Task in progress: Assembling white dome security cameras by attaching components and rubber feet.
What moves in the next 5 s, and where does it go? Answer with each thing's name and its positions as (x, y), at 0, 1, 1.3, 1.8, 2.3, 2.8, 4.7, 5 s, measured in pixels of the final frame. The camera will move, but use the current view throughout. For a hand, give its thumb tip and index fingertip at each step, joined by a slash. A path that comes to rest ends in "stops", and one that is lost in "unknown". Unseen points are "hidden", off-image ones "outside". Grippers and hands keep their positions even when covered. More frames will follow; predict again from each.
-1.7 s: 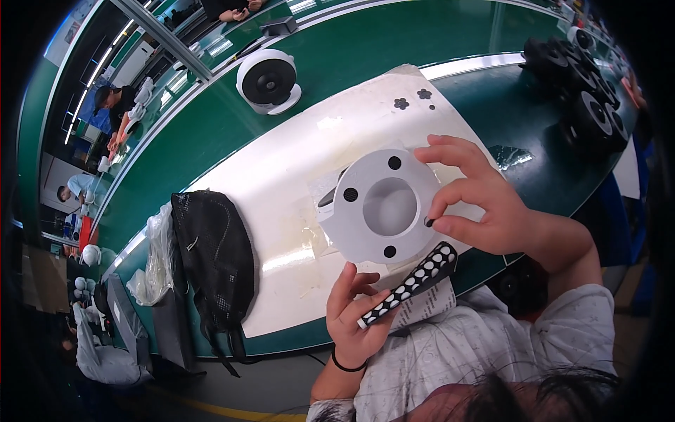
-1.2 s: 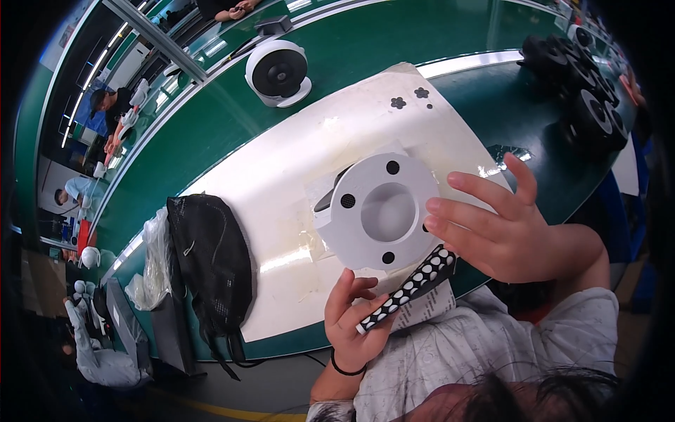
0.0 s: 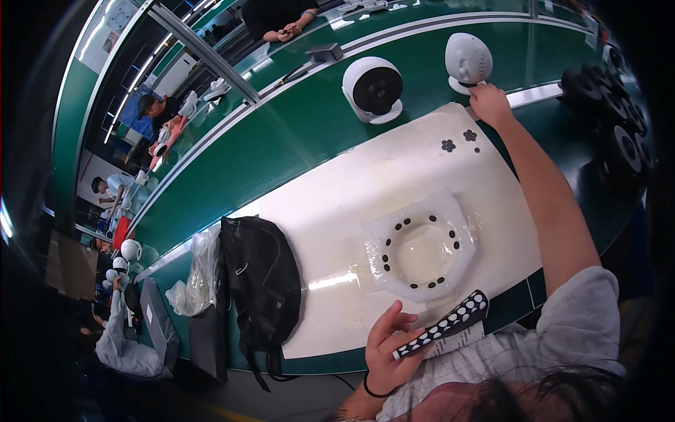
white dome camera with ring base: (468, 60) (520, 58) stops
white dome camera with ring base: (373, 90) (383, 86) (410, 97) (365, 198) (361, 234) (368, 243) (374, 241) (374, 241)
black sheet of adhesive rubber feet: (444, 326) (438, 316) (436, 314) (439, 315) stops
left hand: (430, 340)/(422, 328) (426, 331)/(416, 317) (423, 329)/(413, 314) (425, 332)/(415, 316) (427, 334)/(417, 317) stops
right hand: (475, 98)/(473, 94) (392, 120)/(394, 115) (412, 75)/(405, 87) (388, 123)/(365, 164) (403, 183)/(365, 194) (426, 214)/(370, 206) (429, 208)/(374, 201) (419, 208)/(375, 202)

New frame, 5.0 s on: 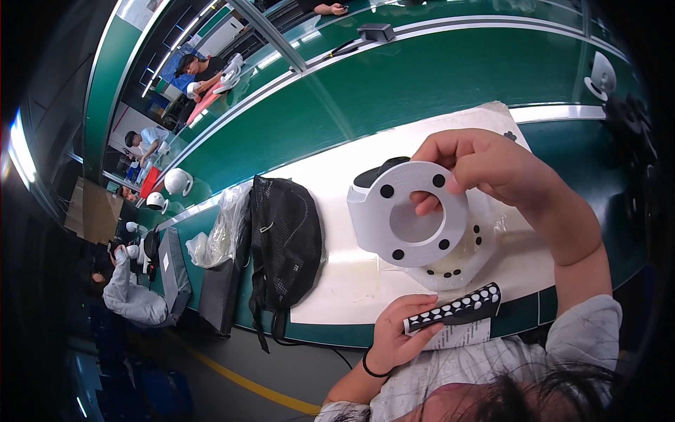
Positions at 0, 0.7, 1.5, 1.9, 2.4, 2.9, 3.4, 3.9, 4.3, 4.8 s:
white dome camera with ring base: (407, 213) (414, 223) (418, 225) (419, 227) (422, 217) (420, 220) (421, 221) (425, 215) (423, 196) (424, 196)
right hand: (454, 192)/(412, 178) (444, 191)/(427, 180) (433, 209)/(430, 182) (433, 209)/(430, 183) (430, 194)/(430, 180) (438, 194)/(429, 175) (435, 197)/(430, 176) (436, 196)/(436, 175) (434, 180)/(435, 162) (433, 180)/(436, 161)

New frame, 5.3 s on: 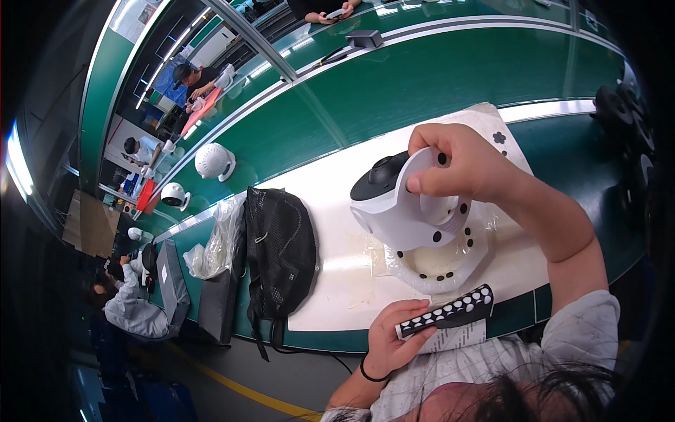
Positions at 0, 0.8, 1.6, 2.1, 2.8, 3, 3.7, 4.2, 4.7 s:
white dome camera with ring base: (409, 200) (387, 184) (387, 176) (388, 183) (392, 161) (406, 116) (480, 68) (541, 79) (541, 79)
right hand: (413, 191)/(420, 169) (430, 158)/(391, 147) (424, 146)/(392, 140) (426, 160)/(390, 146) (413, 141)/(395, 127) (421, 103)/(412, 91) (465, 101)/(470, 95) (541, 87)/(521, 53) (621, 168)/(608, 120)

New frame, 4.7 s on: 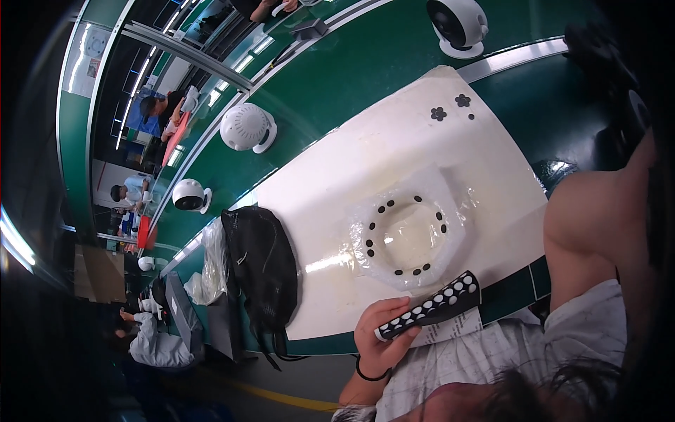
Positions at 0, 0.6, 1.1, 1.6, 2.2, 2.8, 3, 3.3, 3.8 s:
black sheet of adhesive rubber feet: (431, 307) (428, 306) (429, 311) (425, 319) (433, 308) (424, 313) (430, 312) (432, 315) (425, 319)
left hand: (419, 325)/(404, 306) (417, 324)/(401, 306) (419, 329)/(399, 310) (419, 339)/(401, 321) (426, 326)/(411, 304) (419, 332)/(406, 313) (423, 329)/(409, 309) (423, 335)/(411, 312) (420, 337)/(409, 313)
right hand: (606, 123)/(576, 59) (620, 88)/(594, 39) unknown

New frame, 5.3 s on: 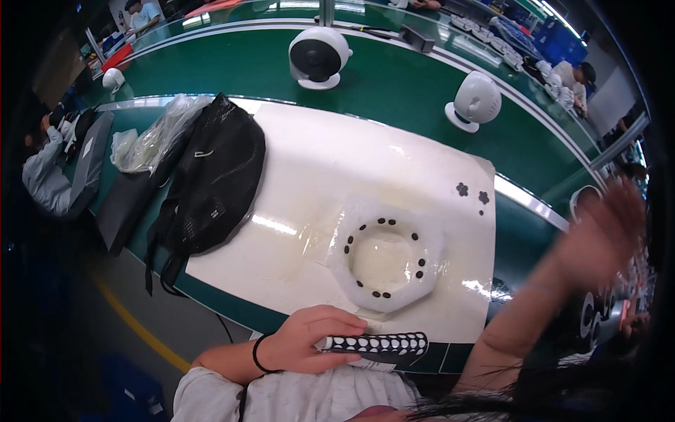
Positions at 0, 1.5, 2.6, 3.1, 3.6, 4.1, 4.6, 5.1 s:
white dome camera with ring base: (476, 100) (402, 263) (396, 276) (396, 276) (396, 276) (396, 276) (399, 271) (398, 278)
black sheet of adhesive rubber feet: (377, 346) (367, 333) (333, 337) (339, 336) (350, 338) (366, 332) (380, 329) (377, 331)
round black rubber foot: hidden hidden hidden hidden hidden hidden (495, 208) (455, 291)
left hand: (343, 360)/(349, 334) (348, 343)/(350, 320) (328, 340)/(322, 330) (323, 332)/(319, 332) (335, 334)/(325, 333) (349, 337)/(340, 329) (360, 334)/(358, 322) (351, 336)/(358, 322)

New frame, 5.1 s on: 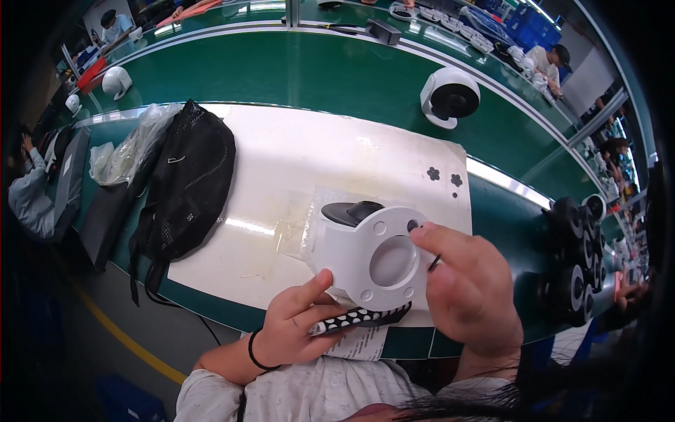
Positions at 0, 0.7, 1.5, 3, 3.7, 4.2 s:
white dome camera with ring base: (373, 254) (379, 253) (377, 249) (360, 243) stops
round black rubber foot: hidden (436, 176) (413, 218) (375, 219) (366, 215) (366, 215)
round black rubber foot: (433, 263) (510, 156) (449, 159) (364, 291) (356, 284) (356, 284)
left hand: (337, 326)/(341, 310) (340, 322)/(343, 306) (343, 320)/(343, 306) (344, 322)/(342, 307) (343, 316)/(334, 306) (340, 311)/(328, 304)
right hand: (427, 277)/(407, 269) (459, 235)/(510, 152) (418, 225)/(447, 160) (381, 292)/(381, 287) (374, 316)/(378, 300) (410, 283)/(415, 279)

